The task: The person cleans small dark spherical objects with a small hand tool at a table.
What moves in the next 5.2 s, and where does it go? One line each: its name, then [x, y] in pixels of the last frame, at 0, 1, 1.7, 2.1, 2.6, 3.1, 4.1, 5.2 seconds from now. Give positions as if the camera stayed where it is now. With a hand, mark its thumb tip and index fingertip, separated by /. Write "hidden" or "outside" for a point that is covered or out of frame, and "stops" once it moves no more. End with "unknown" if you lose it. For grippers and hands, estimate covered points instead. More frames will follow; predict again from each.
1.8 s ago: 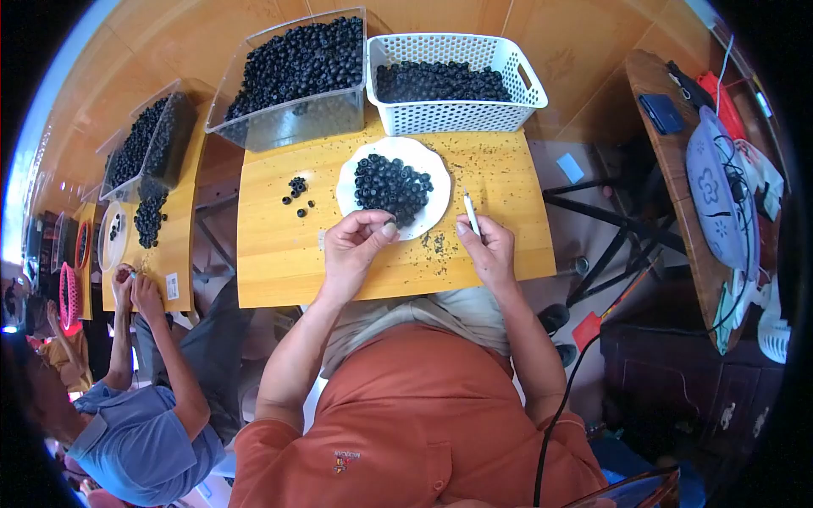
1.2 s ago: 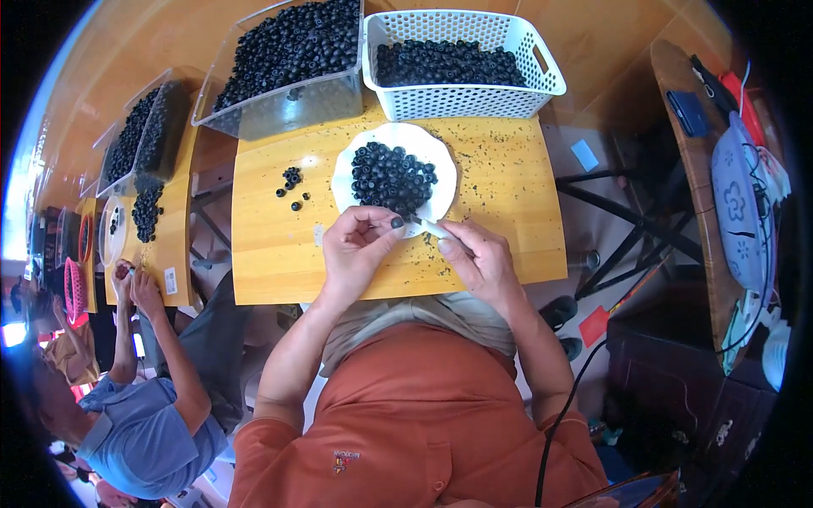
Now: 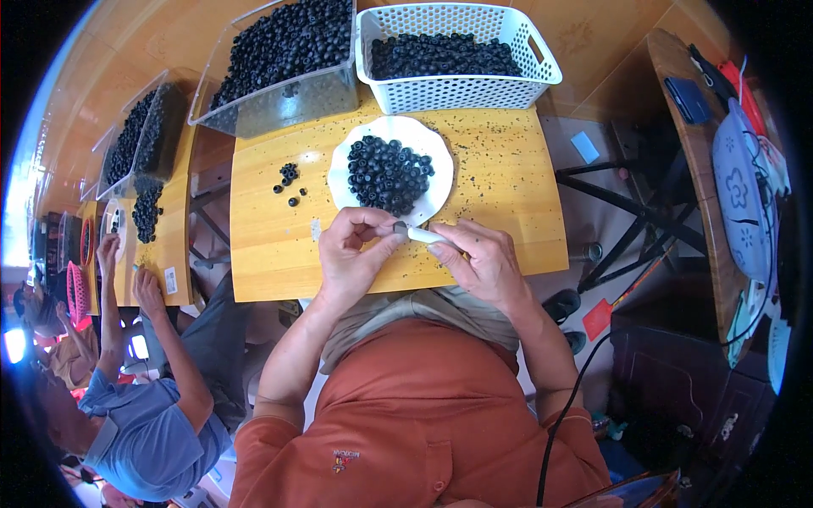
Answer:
small white utility knife: [428, 236] [429, 231] [444, 225] [466, 217] [476, 214] [479, 218] [450, 214] [461, 204]
small dark round bead: [399, 227] [414, 244] [415, 237] [413, 67] hidden hidden hidden hidden
small dark round bead: hidden hidden hidden hidden hidden [392, 156] [401, 194] [405, 223]
left hand: [399, 237]/[383, 220] [412, 255]/[391, 248] [415, 248]/[399, 243] [413, 79]/[401, 65] [397, 164]/[402, 148] [398, 163]/[403, 152] [398, 203]/[398, 188] [403, 233]/[371, 216]
right hand: [437, 248]/[436, 229] [418, 248]/[418, 249] [436, 246]/[427, 248] [456, 235]/[449, 241] [465, 233]/[457, 233] [467, 233]/[458, 235] [448, 229]/[442, 219] [464, 216]/[453, 203]

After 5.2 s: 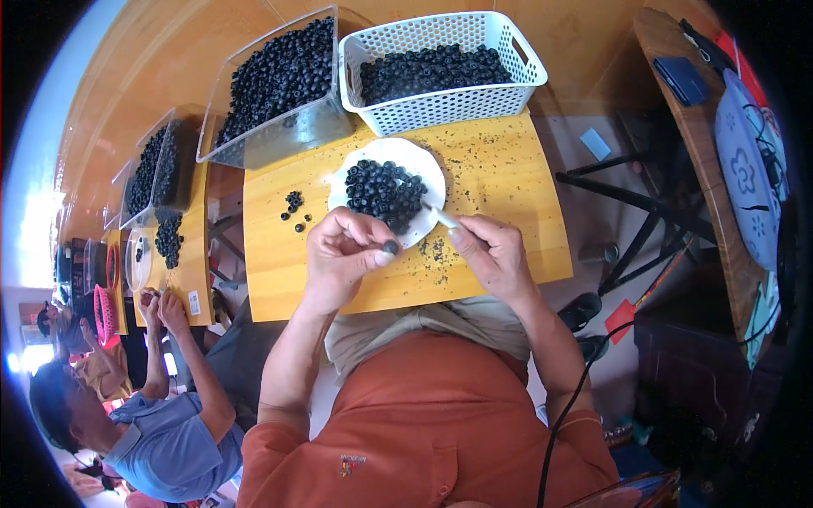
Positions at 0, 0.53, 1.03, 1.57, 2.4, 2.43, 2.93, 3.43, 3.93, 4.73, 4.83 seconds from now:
small white utility knife: [450, 222] [424, 255] [424, 261] [425, 268] [448, 229] [445, 232] [408, 249] [428, 245] [463, 236] [478, 232] [477, 232]
small dark round bead: [391, 246] [388, 247] [389, 254] [391, 261] [372, 274] [371, 274] [395, 276] [404, 250] hidden hidden hidden
left hand: [390, 256]/[359, 242] [387, 256]/[359, 245] [385, 262]/[360, 252] [389, 269]/[363, 257] [370, 281]/[338, 274] [371, 282]/[339, 275] [393, 283]/[362, 283] [401, 256]/[377, 255] [394, 79]/[386, 69] [419, 197]/[425, 186] [420, 197]/[426, 186]
right hand: [452, 234]/[443, 221] [431, 270]/[427, 250] [430, 275]/[427, 254] [432, 282]/[432, 262] [453, 244]/[448, 237] [449, 245]/[443, 239] [403, 270]/[405, 281] [419, 268]/[414, 269] [451, 256]/[444, 257] [465, 255]/[459, 251] unknown

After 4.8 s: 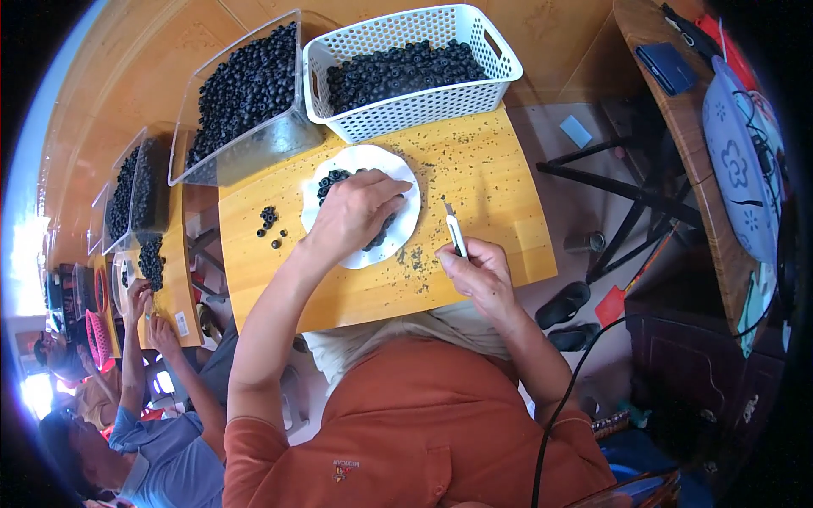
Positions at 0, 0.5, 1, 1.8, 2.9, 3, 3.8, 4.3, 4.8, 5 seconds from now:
small white utility knife: [456, 236] [450, 234] [438, 234] [393, 250] [407, 240] [400, 242] [437, 233] [462, 226] stops
small dark round bead: hidden [371, 212] [367, 226] [362, 237] [367, 253] [369, 254] [377, 219] hidden hidden hidden
left hand: [396, 204]/[402, 192] [369, 218]/[369, 203] [364, 232]/[363, 219] [350, 244]/[351, 231] [357, 259]/[359, 250] [360, 259]/[362, 251] [371, 226]/[367, 216] [381, 91]/[371, 81] [389, 228]/[392, 213] [385, 229]/[390, 216]

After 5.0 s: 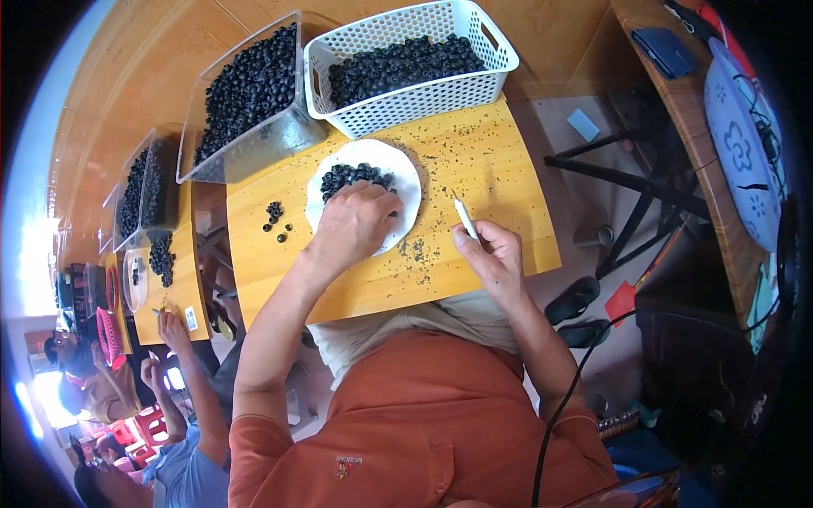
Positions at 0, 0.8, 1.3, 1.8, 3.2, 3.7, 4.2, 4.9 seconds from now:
small white utility knife: [466, 220] [431, 238] [405, 254] [429, 227] [398, 267] [401, 274] [417, 251] [411, 264]
small dark round bead: hidden [374, 231] [372, 243] [364, 270] [369, 261] [368, 267] [374, 287] [396, 298]
left hand: [387, 222]/[392, 209] [370, 241]/[368, 227] [364, 251]/[360, 236] [359, 276]/[349, 269] [365, 267]/[355, 262] [364, 271]/[353, 267] [369, 290]/[351, 281] [392, 305]/[374, 299]
right hand: [458, 234]/[455, 241] [428, 254]/[429, 255] [410, 266]/[409, 254] [428, 242]/[428, 244] [402, 281]/[400, 261] [405, 286]/[408, 266] [420, 266]/[421, 254] [406, 284]/[418, 289]

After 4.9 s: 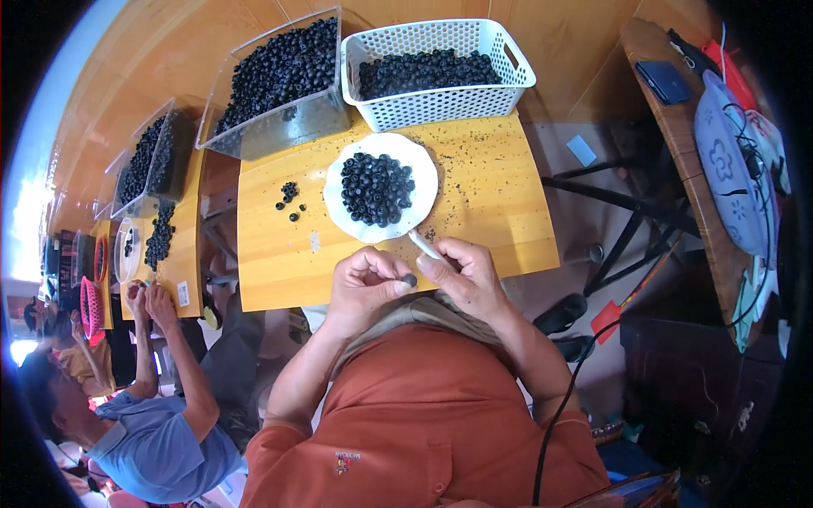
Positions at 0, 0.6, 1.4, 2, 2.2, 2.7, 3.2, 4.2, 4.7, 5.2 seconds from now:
small white utility knife: [427, 248] [428, 266] [422, 267] [399, 279] [401, 283] [413, 280] [401, 275] [408, 277] [408, 277] [420, 264]
small dark round bead: [409, 279] [411, 293] [392, 292] [377, 277] [372, 278] [376, 279] [378, 275] [382, 276] [382, 274] [373, 261]
left hand: [405, 286]/[388, 278] [408, 301]/[394, 291] [388, 297]/[372, 292] [373, 284]/[357, 279] [370, 285]/[352, 278] [372, 283]/[357, 278] [372, 283]/[359, 277] [375, 280]/[367, 278] [375, 279]/[369, 278] [367, 265]/[368, 251]
right hand: [422, 264]/[430, 273] [418, 287]/[415, 287] [406, 290]/[404, 282] [404, 293]/[403, 271] [409, 297]/[407, 273] [422, 287]/[414, 270] [390, 292]/[400, 265] [390, 288]/[424, 284] [390, 285]/[420, 280] [406, 268]/[423, 265]

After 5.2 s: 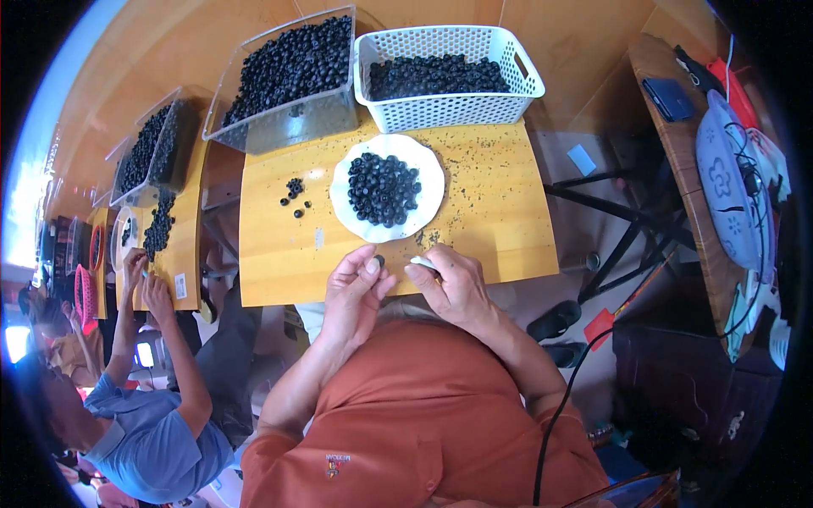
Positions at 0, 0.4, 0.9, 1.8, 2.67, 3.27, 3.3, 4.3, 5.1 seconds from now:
small white utility knife: [426, 264] [456, 226] [460, 220] [468, 224] [457, 218] [411, 212] [410, 211] [408, 226] [420, 216]
small dark round bead: [379, 260] [392, 228] hidden hidden hidden hidden hidden hidden hidden
small dark round bead: hidden hidden hidden hidden [386, 204] [392, 218] [390, 217] [384, 219] [380, 233]
left hand: [372, 264]/[373, 250] [388, 236]/[387, 222] [413, 68]/[409, 60] [383, 193]/[382, 182] [379, 211]/[385, 199] [383, 222]/[385, 211] [382, 222]/[384, 210] [374, 223]/[377, 213] [374, 239]/[374, 229]
right hand: [412, 268]/[427, 266] [451, 232]/[447, 226] [456, 233]/[449, 221] [464, 233]/[456, 214] [446, 230]/[442, 217] [399, 225]/[404, 221] [401, 224]/[404, 217] [415, 238]/[413, 215] [422, 227]/[420, 209]

